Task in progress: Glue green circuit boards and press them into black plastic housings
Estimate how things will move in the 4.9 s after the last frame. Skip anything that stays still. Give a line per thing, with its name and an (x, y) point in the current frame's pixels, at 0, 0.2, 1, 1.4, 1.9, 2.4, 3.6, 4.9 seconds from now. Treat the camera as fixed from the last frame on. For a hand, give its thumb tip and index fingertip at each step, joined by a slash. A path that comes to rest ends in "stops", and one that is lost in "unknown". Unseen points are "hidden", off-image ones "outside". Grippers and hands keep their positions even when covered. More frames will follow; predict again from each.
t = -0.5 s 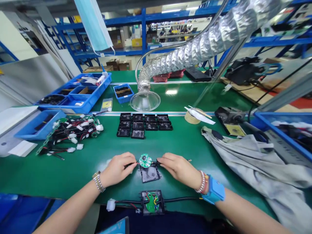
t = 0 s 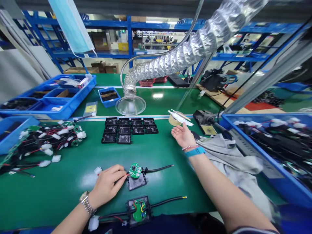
white glue tube: (181, 118) (181, 118) (161, 169) (153, 170) (154, 170) (156, 174) (153, 180) (177, 115)
right hand: (183, 119)/(178, 126) (190, 117)/(183, 120) (159, 165)/(159, 172) (153, 164)/(155, 175) (152, 164)/(152, 174) (152, 169)/(153, 179) (146, 173)/(148, 182) (178, 111)/(172, 117)

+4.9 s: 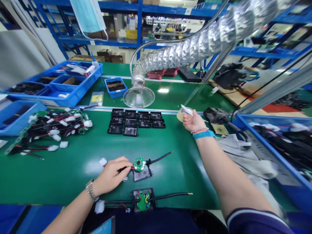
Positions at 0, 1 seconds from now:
green circuit board with wires: (140, 164) (142, 171)
white glue tube: (188, 111) (191, 117)
right hand: (189, 106)/(183, 113) (160, 175)/(154, 173)

